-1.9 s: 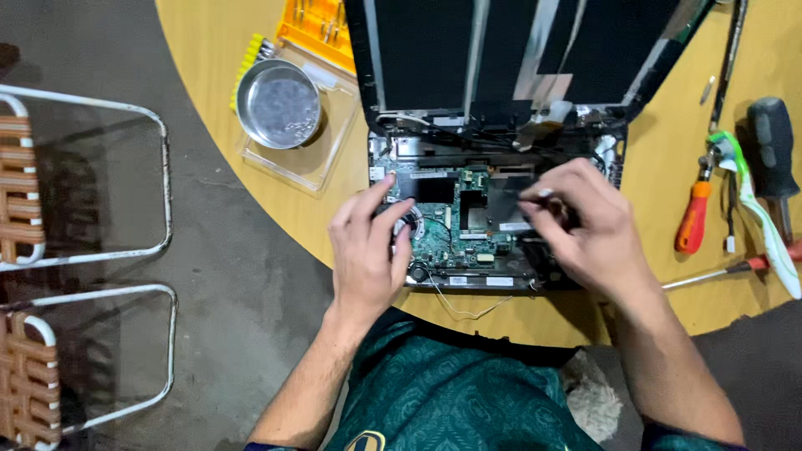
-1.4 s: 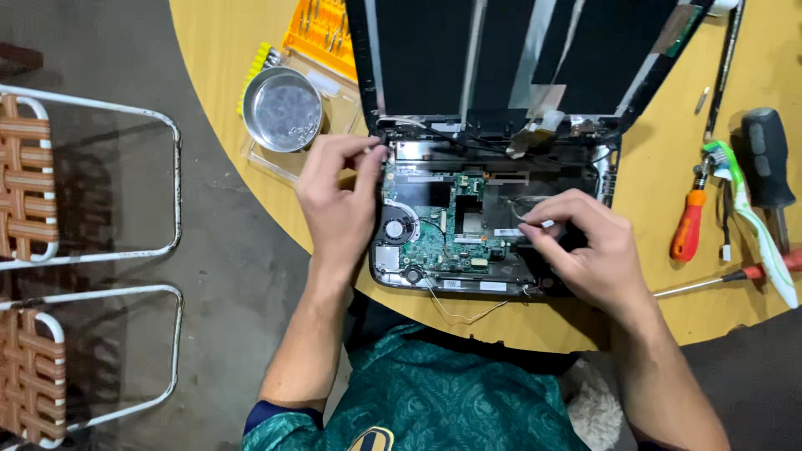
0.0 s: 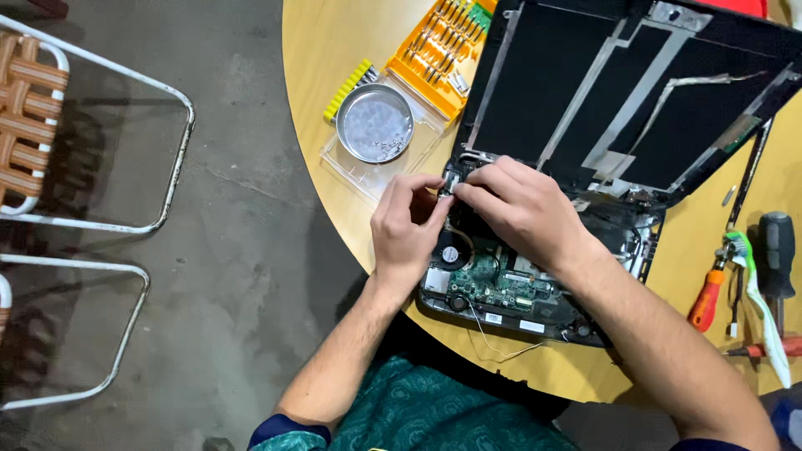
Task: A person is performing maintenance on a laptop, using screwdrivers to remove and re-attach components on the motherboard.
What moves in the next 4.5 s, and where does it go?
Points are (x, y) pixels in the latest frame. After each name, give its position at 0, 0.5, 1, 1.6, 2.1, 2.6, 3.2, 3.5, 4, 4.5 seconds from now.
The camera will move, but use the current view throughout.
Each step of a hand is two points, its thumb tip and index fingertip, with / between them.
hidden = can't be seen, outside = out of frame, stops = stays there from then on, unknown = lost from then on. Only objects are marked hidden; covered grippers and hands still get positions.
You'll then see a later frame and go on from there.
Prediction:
left hand: (450, 193)/(440, 183) (443, 193)/(443, 185) (443, 192)/(452, 177) (459, 198)/(462, 192) (452, 193)/(448, 178) (443, 193)/(443, 180) (440, 194)/(444, 182) (440, 195)/(445, 180) (442, 195)/(446, 180) (444, 198)/(443, 166)
right hand: (464, 190)/(463, 192) (468, 185)/(466, 183) (618, 206)/(625, 199) (550, 239)/(529, 229) (467, 197)/(461, 199) (474, 187)/(475, 185) (469, 183)/(468, 183) (461, 210)/(461, 183) (463, 224)/(464, 189) (460, 217)/(463, 186)

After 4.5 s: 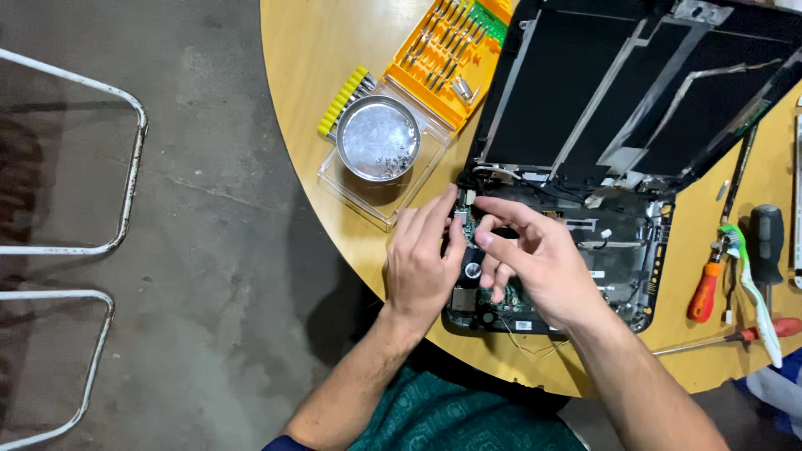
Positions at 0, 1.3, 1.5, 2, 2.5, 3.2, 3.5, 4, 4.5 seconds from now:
right hand: (478, 238)/(474, 202) (482, 239)/(479, 203) (481, 237)/(476, 202) (480, 241)/(474, 199) (484, 239)/(474, 195) (484, 239)/(473, 199) (477, 255)/(472, 204) (481, 237)/(475, 201) (566, 293)/(543, 239)

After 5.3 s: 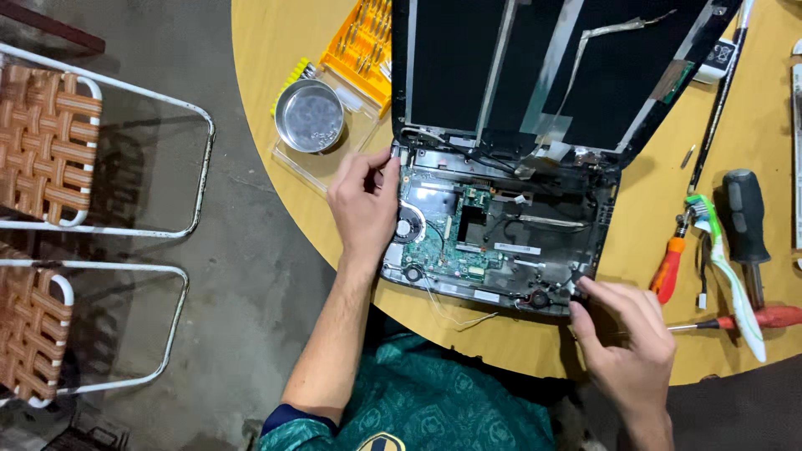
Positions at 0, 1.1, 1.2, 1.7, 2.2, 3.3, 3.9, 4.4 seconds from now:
long red-handled screwdriver: (708, 324) (708, 324) (695, 346) (673, 327) (794, 417) (779, 332) outside (668, 341)
green and white toothbrush: (728, 276) (728, 276) (728, 276) (712, 253) (697, 244) stops
left hand: (392, 160)/(392, 155) (504, 348)/(529, 346) (564, 383)/(582, 355) (632, 353)/(656, 346) (651, 329)/(661, 322) (526, 309)/(534, 304) (519, 308)/(532, 306) (486, 312)/(484, 313)
right hand: (573, 304)/(582, 283) (692, 353)/(689, 342) (695, 380)/(677, 351) (700, 332)/(706, 320) outside (797, 304)/(773, 311) outside (709, 331)/(662, 331)

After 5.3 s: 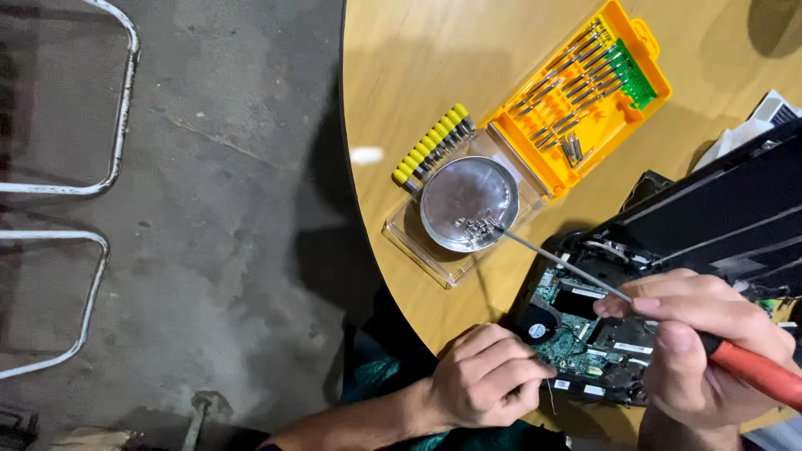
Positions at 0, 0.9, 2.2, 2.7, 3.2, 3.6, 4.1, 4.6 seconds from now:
long red-handled screwdriver: (683, 331) (691, 322) outside outside outside outside stops
tiny metal screw: hidden (495, 216) outside (626, 449) (605, 447) (603, 443) (613, 449) (623, 450)
left hand: (539, 365)/(549, 367) (538, 362)/(547, 365) outside (617, 447)/(614, 439) (589, 438)/(584, 410) (588, 438)/(580, 403) outside/(600, 419) outside/(631, 433)
right hand: (670, 320)/(643, 303) (676, 307)/(647, 291) outside outside outside outside stops

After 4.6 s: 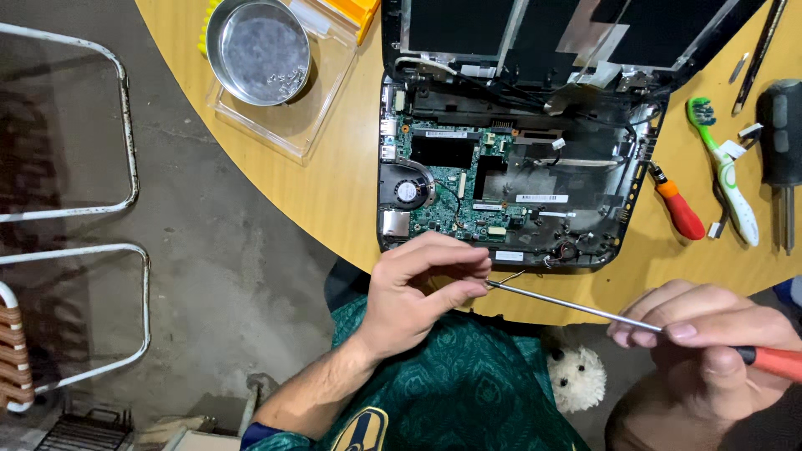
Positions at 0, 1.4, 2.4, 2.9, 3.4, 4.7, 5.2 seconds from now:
long red-handled screwdriver: (687, 337) (692, 356) (691, 362) (690, 364) (690, 356) (654, 330) (581, 121)
tiny metal screw: (486, 281) (492, 296) (490, 304) (493, 305) (492, 303) (440, 263) (407, 136)
left hand: (482, 286)/(483, 256) (491, 301)/(496, 289) (494, 313)/(488, 298) (492, 309)/(492, 294) (495, 312)/(488, 294) (431, 257)/(421, 230) (404, 230)/(365, 187)
right hand: (714, 350)/(670, 334) (718, 371)/(674, 350) (714, 375)/(673, 359) (711, 378)/(671, 360) (715, 372)/(672, 353) (461, 276)/(446, 260) (418, 123)/(416, 142)

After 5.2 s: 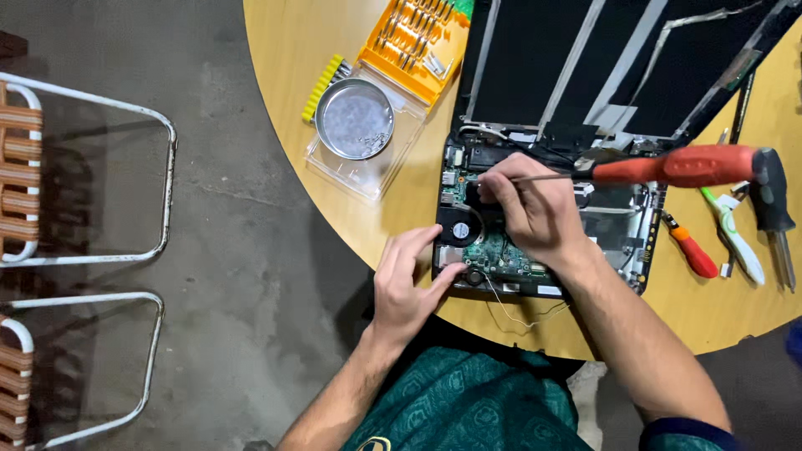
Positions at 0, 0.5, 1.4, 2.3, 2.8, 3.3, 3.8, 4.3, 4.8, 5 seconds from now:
long red-handled screwdriver: (620, 172) (603, 157) (571, 145) (522, 165) (511, 166) (526, 159) (539, 169) (519, 192) (760, 273) (780, 231)
left hand: (465, 262)/(436, 225) (453, 252)/(441, 228) (517, 192)/(511, 147) (499, 175)/(509, 180) (511, 179)/(521, 175) (513, 187)/(530, 174) (499, 192)/(527, 168) (494, 204)/(517, 207) (443, 225)/(453, 216) (526, 268)/(525, 237)
right hand: (489, 173)/(483, 188) (476, 167)/(473, 185) (463, 172)/(477, 176) (464, 176)/(489, 190) (469, 175)/(477, 175) (593, 217)/(644, 133) (524, 185)/(586, 194) (496, 217)/(558, 225) outside/(761, 255) (754, 229)/(753, 224)

